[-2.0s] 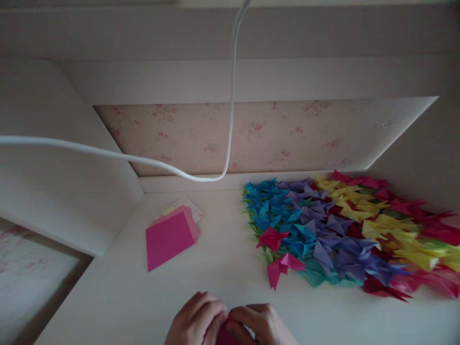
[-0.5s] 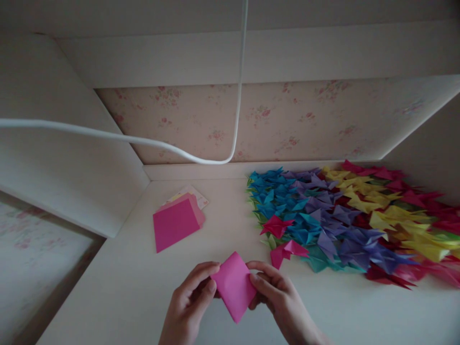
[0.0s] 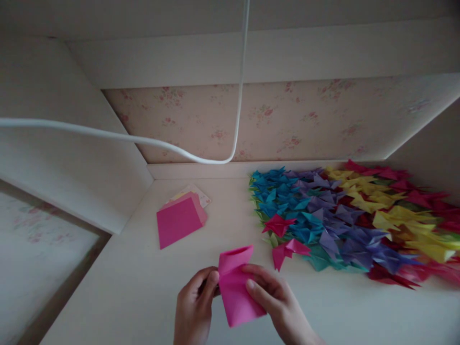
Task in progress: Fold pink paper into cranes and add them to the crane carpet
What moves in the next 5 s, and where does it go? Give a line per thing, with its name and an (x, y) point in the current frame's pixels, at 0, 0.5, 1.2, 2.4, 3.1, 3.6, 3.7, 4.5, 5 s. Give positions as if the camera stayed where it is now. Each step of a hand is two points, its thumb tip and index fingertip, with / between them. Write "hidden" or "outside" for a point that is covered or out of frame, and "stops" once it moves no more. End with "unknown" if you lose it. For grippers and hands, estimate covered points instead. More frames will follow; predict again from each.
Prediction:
folded pink origami paper: (239, 287) (236, 285) (230, 266) (228, 257) (228, 260) stops
left hand: (219, 269)/(221, 270) (229, 282)/(230, 276) (225, 281)/(226, 268) (230, 279)/(227, 275) (230, 278)/(227, 275) (227, 277)/(219, 268) (224, 276)/(213, 258) (225, 279)/(219, 270) (221, 271)/(212, 265)
right hand: (249, 279)/(238, 272) (245, 286)/(234, 273) (251, 292)/(244, 292) (251, 269)/(250, 280) (250, 267)/(256, 277) (249, 268)/(249, 269) (250, 267)/(248, 268) (250, 271)/(247, 270) (243, 288)/(243, 274)

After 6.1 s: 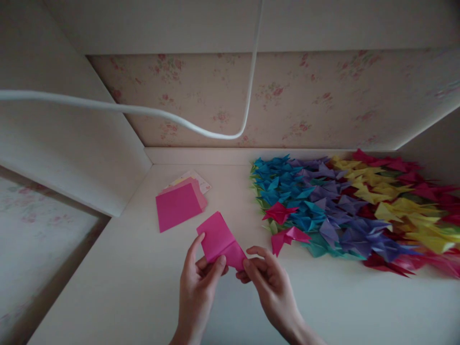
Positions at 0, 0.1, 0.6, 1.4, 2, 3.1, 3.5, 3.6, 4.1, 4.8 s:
folded pink origami paper: (222, 243) (224, 244) (224, 245) (224, 248) (229, 255) (218, 243) (231, 257) (230, 252) (228, 258) (230, 258)
left hand: (226, 253)/(203, 233) (228, 254)/(201, 232) (221, 255)/(221, 257) (224, 259)/(226, 267) (227, 263)/(229, 277) (217, 249)/(218, 266) (216, 255)/(214, 240) (214, 254)/(213, 238) (213, 253)/(211, 246) (217, 260)/(219, 251)
right hand: (246, 261)/(245, 255) (242, 261)/(243, 251) (241, 257)/(235, 256) (241, 259)/(233, 255) (234, 264)/(233, 257) (245, 258)/(246, 246) (259, 264)/(253, 243) (257, 276)/(243, 258) (241, 286)/(234, 283) (240, 285)/(233, 282)

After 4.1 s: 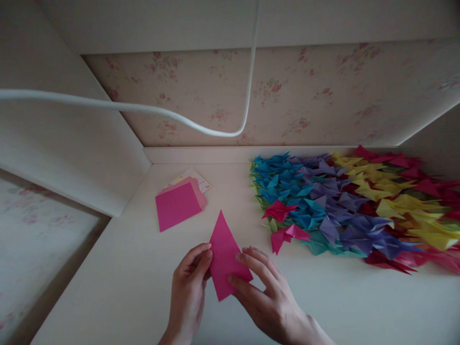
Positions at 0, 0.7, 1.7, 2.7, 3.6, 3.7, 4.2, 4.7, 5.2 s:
folded pink origami paper: (227, 257) (229, 257) (229, 253) (230, 253) (229, 249) (228, 249) (240, 276) (241, 289) (242, 294)
left hand: (211, 252)/(210, 245) (216, 259)/(218, 250) (223, 266)/(215, 244) (233, 264)/(234, 278) (231, 258)/(234, 267) (230, 258)/(233, 269) (233, 280)/(238, 293) (232, 296)/(240, 309) (232, 295)/(241, 304)
right hand: (240, 285)/(233, 282) (239, 284)/(232, 281) (247, 261)/(245, 271) (245, 253)/(248, 253) (261, 241)/(252, 248) (269, 236)/(258, 240) (251, 263)/(244, 271) (252, 278)/(245, 284) (251, 286)/(246, 289)

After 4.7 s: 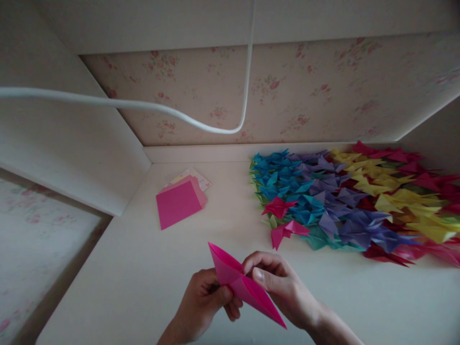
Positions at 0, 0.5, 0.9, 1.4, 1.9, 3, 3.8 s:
folded pink origami paper: (241, 282) (242, 287) (236, 275) (239, 272) (240, 262) (246, 271) (242, 271)
left hand: (233, 289)/(241, 302) (232, 288)/(241, 297) (224, 255)/(235, 265) (225, 254)/(236, 267) (226, 251)/(235, 255) (234, 254)/(240, 251) (229, 248)/(236, 247)
right hand: (252, 271)/(245, 277) (251, 279)/(246, 282) (243, 279)/(241, 278) (245, 259)/(242, 277) (249, 263)/(247, 235) (254, 254)/(244, 231) (244, 249)/(241, 257)

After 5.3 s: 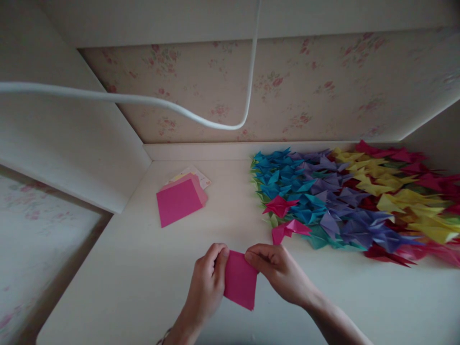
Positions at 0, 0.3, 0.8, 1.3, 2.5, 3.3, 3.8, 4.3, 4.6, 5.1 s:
folded pink origami paper: (241, 278) (244, 264) (241, 264) (237, 261) (236, 255) (240, 257) (242, 257) (247, 265) (248, 263) (243, 256)
left hand: (230, 249)/(234, 259) (227, 252)/(230, 242) (230, 276)/(234, 253) (224, 264)/(228, 248) (236, 263)/(241, 251) (235, 263)/(240, 255) (233, 254)/(237, 251) (238, 258)/(243, 265) (241, 263)/(247, 254) (235, 258)/(242, 256)
right hand: (245, 253)/(253, 273) (252, 243)/(256, 264) (253, 243)/(241, 241) (249, 269)/(240, 243) (243, 274)/(239, 253) (251, 258)/(247, 262) (252, 246)/(251, 257) (250, 245)/(245, 255) (251, 243)/(245, 253) (250, 254)/(247, 253)

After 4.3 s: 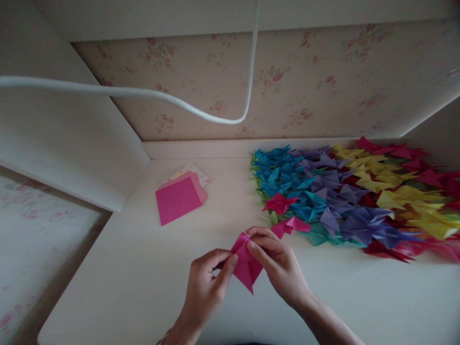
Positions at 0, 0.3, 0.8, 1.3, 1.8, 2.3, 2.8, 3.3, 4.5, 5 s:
folded pink origami paper: (247, 263) (248, 261) (243, 254) (246, 262) (247, 259) (247, 260) (243, 252) (244, 257) (244, 261) (246, 262)
left hand: (238, 256)/(243, 263) (241, 261)/(247, 251) (235, 256)/(241, 254) (242, 280)/(248, 264) (239, 260)/(247, 264) (236, 259)/(243, 258) (233, 250)/(238, 254) (240, 261)/(245, 251) (246, 257)/(253, 249) (239, 255)/(243, 241)
right hand: (250, 243)/(245, 253) (251, 241)/(245, 250) (250, 252)/(247, 251) (250, 275)/(247, 268) (251, 259)/(251, 272) (255, 252)/(254, 261) (253, 259)/(252, 245) (257, 256)/(252, 256) (252, 251)/(249, 258) (251, 251)/(252, 256)

